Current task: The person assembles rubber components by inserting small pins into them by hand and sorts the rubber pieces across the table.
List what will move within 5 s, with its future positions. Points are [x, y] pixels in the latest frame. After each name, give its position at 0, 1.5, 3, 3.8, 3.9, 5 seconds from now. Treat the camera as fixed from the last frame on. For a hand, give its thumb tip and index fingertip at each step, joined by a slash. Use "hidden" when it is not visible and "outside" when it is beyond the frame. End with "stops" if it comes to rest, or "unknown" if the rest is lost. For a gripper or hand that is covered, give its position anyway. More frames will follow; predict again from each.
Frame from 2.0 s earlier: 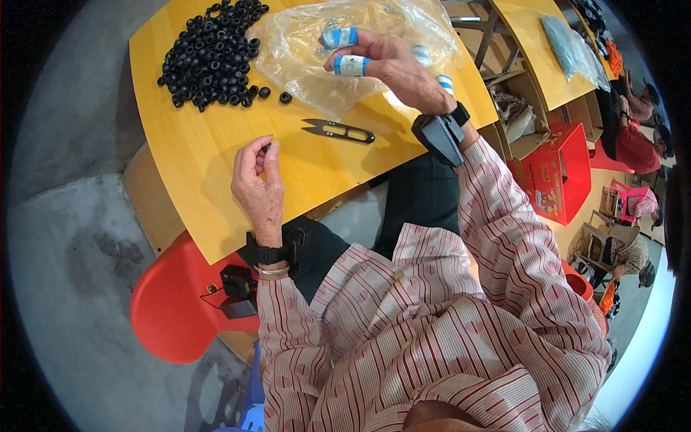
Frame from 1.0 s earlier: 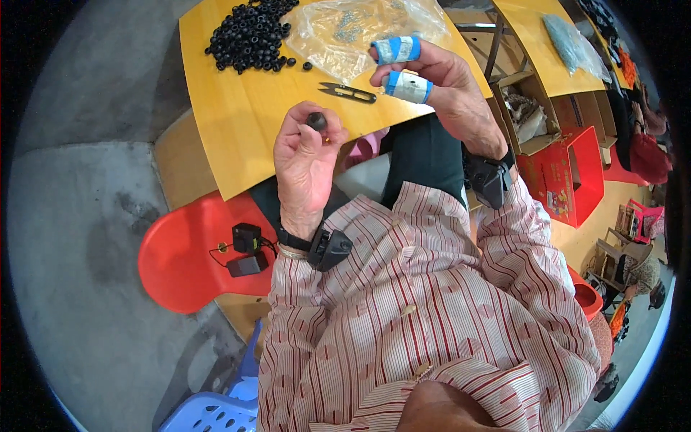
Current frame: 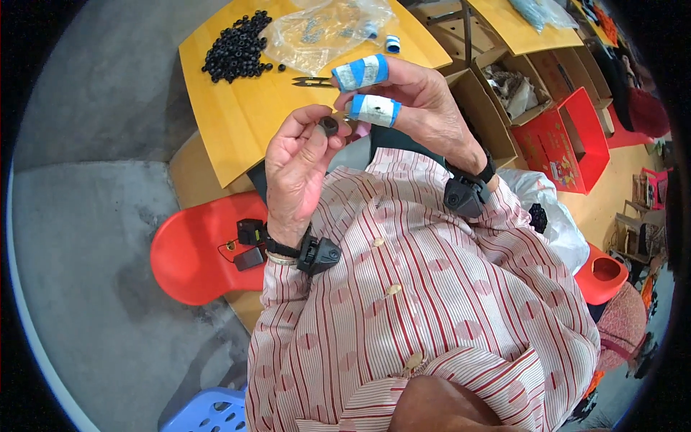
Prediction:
black rubber ball piece: [328, 126] [337, 133] [340, 143] [331, 142] [323, 141] [272, 105]
small metal pin: [345, 119] [336, 130] hidden [330, 141] [323, 140] [272, 104]
left hand: [318, 135]/[326, 107] [336, 142]/[331, 107] [337, 149]/[321, 109] [335, 153]/[332, 136] [327, 150]/[325, 137] [277, 106]/[272, 102]
right hand: [357, 109]/[337, 82] [376, 134]/[358, 102] [360, 145]/[338, 119] [377, 141]/[350, 112] [390, 135]/[367, 113] [353, 41]/[346, 36]

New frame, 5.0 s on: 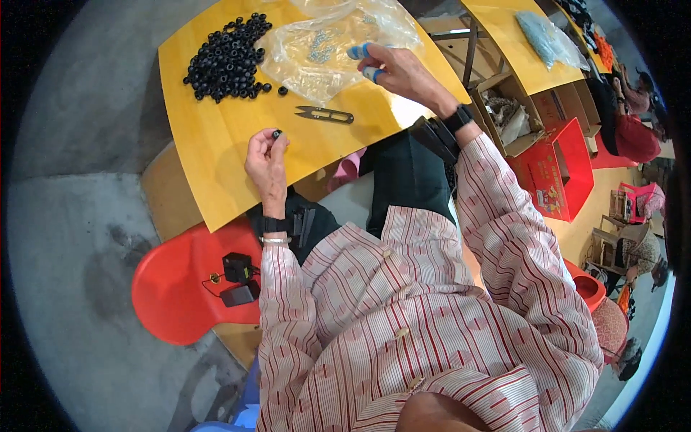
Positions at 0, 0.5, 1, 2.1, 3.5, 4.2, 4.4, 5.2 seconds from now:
black rubber ball piece: [276, 134] [287, 141] [289, 143] [290, 144] [298, 140] stops
small metal pin: [276, 133] [287, 141] [289, 143] [291, 144] [299, 139] stops
left hand: [282, 136]/[276, 130] [291, 143]/[285, 138] [293, 145]/[287, 141] [295, 147]/[287, 142] [300, 143]/[292, 137] [304, 140]/[295, 135] stops
right hand: [376, 69]/[368, 61] [354, 58]/[348, 47] [356, 49]/[346, 40] [357, 47]/[343, 39] [313, 75]/[287, 70] [243, 88]/[216, 90] [234, 92]/[215, 96] [237, 101]/[219, 102]

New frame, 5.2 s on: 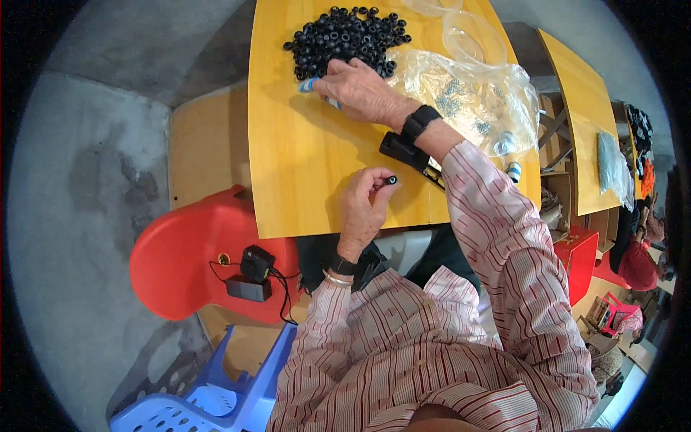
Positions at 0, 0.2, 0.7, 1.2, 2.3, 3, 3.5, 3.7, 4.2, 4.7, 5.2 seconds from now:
black rubber ball piece: [391, 180] [389, 177] [379, 173] [415, 205] [471, 273] [477, 292] [476, 287] [476, 283] [473, 278] [471, 283] [468, 270]
small metal pin: [393, 180] [391, 176] [379, 172] [414, 205] [469, 272] [478, 290] [477, 286] hidden hidden hidden hidden
small black rubber plug: hidden hidden hidden [434, 214] [482, 287] [496, 291] [491, 293] [488, 288] [484, 286] [479, 281] [475, 276]
left hand: [394, 185]/[388, 176] [392, 183]/[385, 174] [382, 177]/[377, 169] [421, 209]/[414, 194] [475, 281]/[470, 264] [479, 302]/[477, 285] [480, 298]/[478, 278] [481, 294]/[475, 276] [479, 288]/[473, 271] [472, 283]/[470, 272] [465, 279]/[465, 269]
right hand: [335, 100]/[315, 91] [327, 100]/[310, 94] [408, 140]/[393, 112] [449, 215]/[442, 181] [479, 295]/[497, 270] [506, 296]/[507, 263] [504, 296]/[506, 263] [501, 290]/[502, 260] [497, 288]/[500, 260] [487, 287]/[490, 261] [476, 278]/[477, 251]

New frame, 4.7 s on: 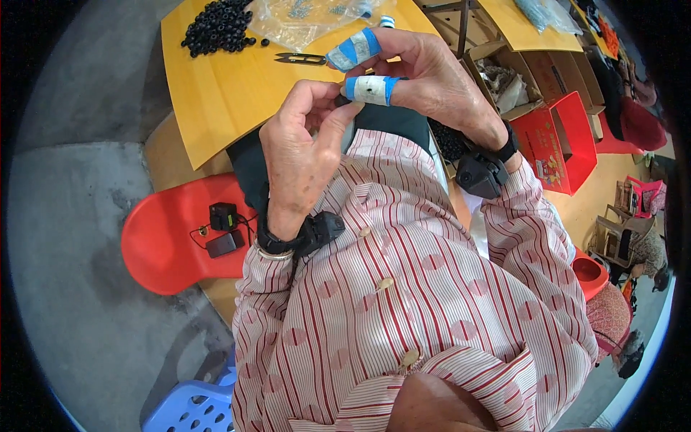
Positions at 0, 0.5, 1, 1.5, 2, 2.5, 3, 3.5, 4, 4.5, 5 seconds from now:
black rubber ball piece: [342, 102] [341, 97] [340, 101] [358, 102] [359, 106] [363, 107] [366, 105] [367, 110] [366, 111] [351, 101] [366, 116]
small black rubber plug: [341, 89] [339, 91] [336, 92] [348, 95] [359, 97] hidden hidden hidden hidden [350, 88] hidden
left hand: [351, 106]/[340, 96] [342, 107]/[340, 100] [337, 103]/[342, 97] [351, 104]/[354, 96] [350, 112]/[357, 106] [358, 113]/[356, 105] [363, 112]/[369, 106] [359, 107]/[367, 116] [356, 108]/[367, 112] [343, 94]/[360, 94] [353, 107]/[372, 110]
right hand: [353, 89]/[341, 66] [353, 98]/[343, 77] [374, 104]/[356, 83] [375, 109]/[364, 88] [369, 115]/[373, 94] [378, 117]/[372, 93] [378, 116]/[373, 93] [375, 123]/[356, 87] [373, 122]/[358, 86] [377, 110]/[364, 78] [382, 97]/[366, 65]

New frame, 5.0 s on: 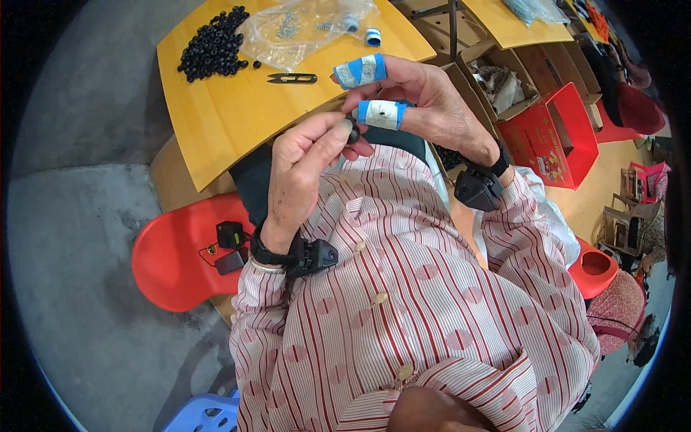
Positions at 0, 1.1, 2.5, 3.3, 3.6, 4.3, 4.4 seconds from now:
left hand: [338, 125]/[359, 126] [340, 144]/[352, 131] [335, 130]/[346, 123] [339, 135]/[343, 132] [335, 137]/[341, 137] [326, 131]/[337, 131] [322, 132]/[336, 130]
right hand: [366, 113]/[348, 82] [370, 129]/[354, 109] [359, 144]/[346, 106] [360, 157]/[344, 113] [357, 154]/[352, 124] [350, 153]/[358, 133] [350, 153]/[358, 134]

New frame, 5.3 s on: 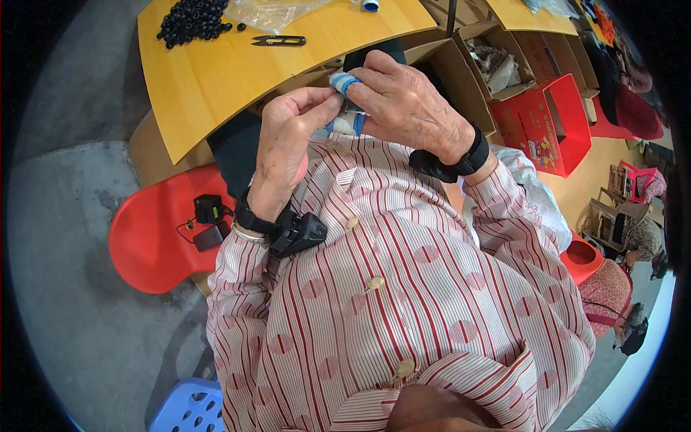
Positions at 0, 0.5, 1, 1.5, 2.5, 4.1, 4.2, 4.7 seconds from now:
black rubber ball piece: [344, 106] [343, 110] [341, 114] [341, 124] [342, 111] [343, 105] [347, 102] hidden
left hand: [335, 100]/[341, 94] [339, 104]/[343, 102] [354, 150]/[342, 80] [354, 163]/[350, 90] [323, 117]/[330, 100] [307, 99]/[331, 99] [302, 97]/[331, 99] [268, 110]/[285, 106]
right hand: [362, 113]/[353, 91] [362, 120]/[353, 96] [351, 132]/[352, 105] [355, 141]/[357, 115] [353, 124]/[366, 102] [348, 124]/[349, 97] [350, 123]/[350, 93] [431, 67]/[430, 48]

